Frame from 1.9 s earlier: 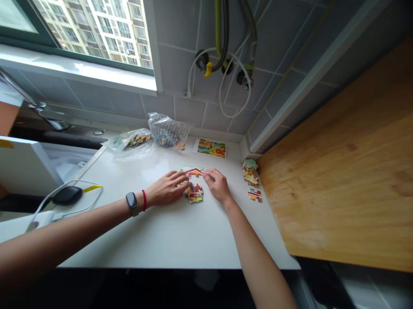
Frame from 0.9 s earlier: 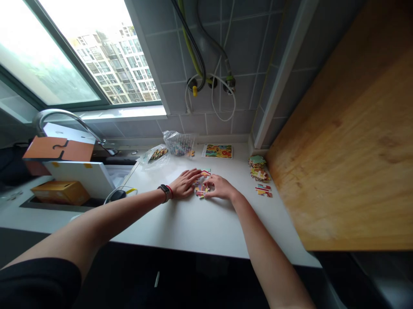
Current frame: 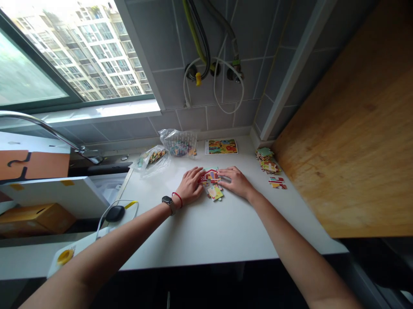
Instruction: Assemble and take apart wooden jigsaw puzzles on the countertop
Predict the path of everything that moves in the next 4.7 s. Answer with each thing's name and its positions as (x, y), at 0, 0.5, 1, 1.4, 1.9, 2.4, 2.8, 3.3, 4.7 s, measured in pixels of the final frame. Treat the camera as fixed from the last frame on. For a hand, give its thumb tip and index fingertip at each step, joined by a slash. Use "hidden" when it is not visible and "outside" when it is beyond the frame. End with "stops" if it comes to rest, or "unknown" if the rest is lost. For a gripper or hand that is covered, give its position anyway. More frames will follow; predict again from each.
red patterned puzzle piece: (215, 179) (216, 180) (214, 182) (215, 180) (209, 183) (208, 175) (208, 177) (201, 183) (202, 184)
left hand: (201, 185)/(206, 173) (206, 186)/(208, 176) (205, 185)/(207, 178) (192, 176)/(199, 172) (190, 178)/(197, 178) (196, 180)/(203, 179) (197, 179)/(204, 178) (192, 180)/(198, 167) (194, 178)/(199, 173)
right hand: (218, 183)/(214, 175) (216, 185)/(215, 172) (216, 185)/(213, 175) (216, 184)/(213, 176) (211, 186)/(209, 182) (211, 181)/(207, 177) (211, 182)/(207, 178) (203, 189)/(200, 185) (205, 190)/(199, 187)

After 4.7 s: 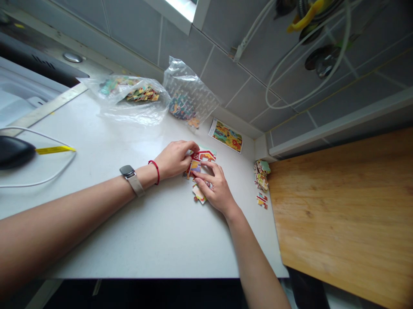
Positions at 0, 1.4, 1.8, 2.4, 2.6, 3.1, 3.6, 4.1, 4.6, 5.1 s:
yellow and peach puzzle piece: (199, 193) (206, 178) (208, 166) (206, 165) (204, 165) (204, 162) (209, 164) stops
left hand: (188, 157)/(197, 154) (194, 161)/(198, 161) (198, 162)/(199, 162) (200, 162)/(199, 159) (200, 162)/(198, 157) (202, 166)/(198, 162) (202, 168)/(202, 165) (200, 168)/(199, 163) (199, 167)/(203, 160) (198, 165)/(200, 160)
right hand: (197, 179)/(191, 172) (209, 186)/(208, 174) (211, 173)/(209, 167) (211, 169)/(209, 164) (209, 168)/(209, 164) (209, 169)/(209, 165) (218, 168)/(217, 167) (239, 169)/(234, 169) (221, 174)/(218, 167) (203, 177)/(204, 165)

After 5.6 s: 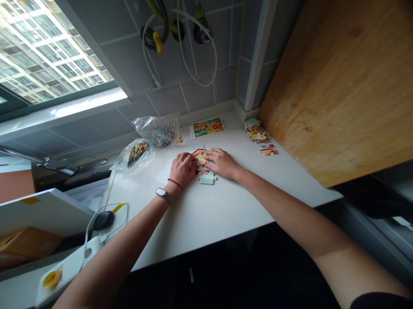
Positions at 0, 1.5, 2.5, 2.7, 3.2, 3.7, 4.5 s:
yellow and peach puzzle piece: (201, 160) (208, 151) (204, 149) (204, 149) (205, 144) stops
right hand: (205, 166)/(201, 158) (208, 156)/(206, 146) (205, 165)/(199, 151) (204, 164)/(199, 151) (205, 162)/(206, 141) (206, 162)/(205, 140) (209, 155)/(206, 143)

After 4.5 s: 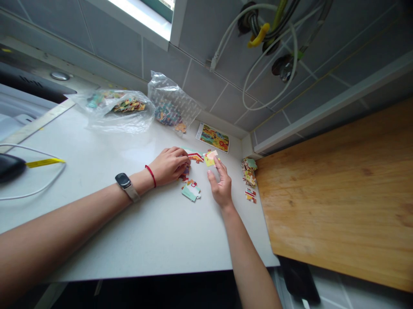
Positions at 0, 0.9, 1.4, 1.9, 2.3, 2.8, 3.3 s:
yellow and peach puzzle piece: (210, 158) (201, 168) (188, 175) (182, 184) stops
mint green puzzle piece: (191, 193) (191, 193) (191, 193) (190, 213) stops
left hand: (185, 165)/(188, 166) (184, 165)/(191, 166) (185, 161)/(189, 159) stops
right hand: (209, 171)/(213, 157) (205, 174)/(202, 165) (194, 184)/(188, 174) (180, 195)/(179, 189) (182, 194)/(181, 185) (179, 195)/(179, 178) (190, 224)/(190, 200)

